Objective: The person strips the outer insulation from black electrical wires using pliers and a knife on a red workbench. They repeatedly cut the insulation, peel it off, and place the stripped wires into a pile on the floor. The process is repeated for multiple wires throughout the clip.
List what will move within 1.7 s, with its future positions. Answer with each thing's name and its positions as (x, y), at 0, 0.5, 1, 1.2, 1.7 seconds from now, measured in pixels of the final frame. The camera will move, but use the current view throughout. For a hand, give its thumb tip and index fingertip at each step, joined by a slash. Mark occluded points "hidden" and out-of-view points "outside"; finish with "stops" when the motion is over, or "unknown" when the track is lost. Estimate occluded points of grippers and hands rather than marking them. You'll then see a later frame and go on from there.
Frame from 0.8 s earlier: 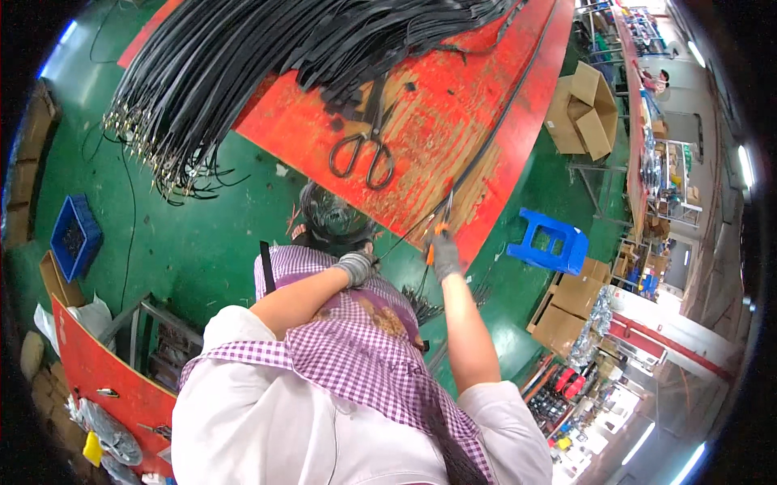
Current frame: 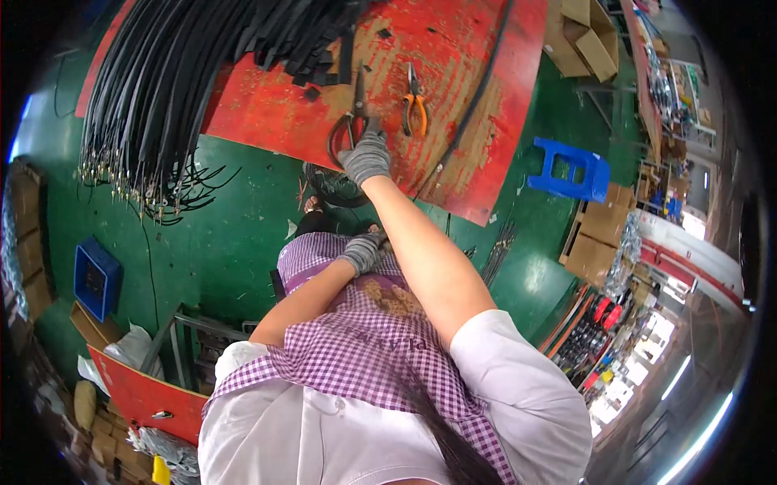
large black scissors: (357, 116) (433, 216) (415, 211) stops
left hand: (388, 248)/(391, 235) (395, 230)/(392, 227) (400, 235)/(394, 231) (380, 261)/(379, 257) (381, 274)/(382, 265)
right hand: (345, 151)/(377, 121) (431, 225)/(427, 226) (423, 218)/(413, 219) (419, 218)/(413, 228) (415, 223)/(413, 230)

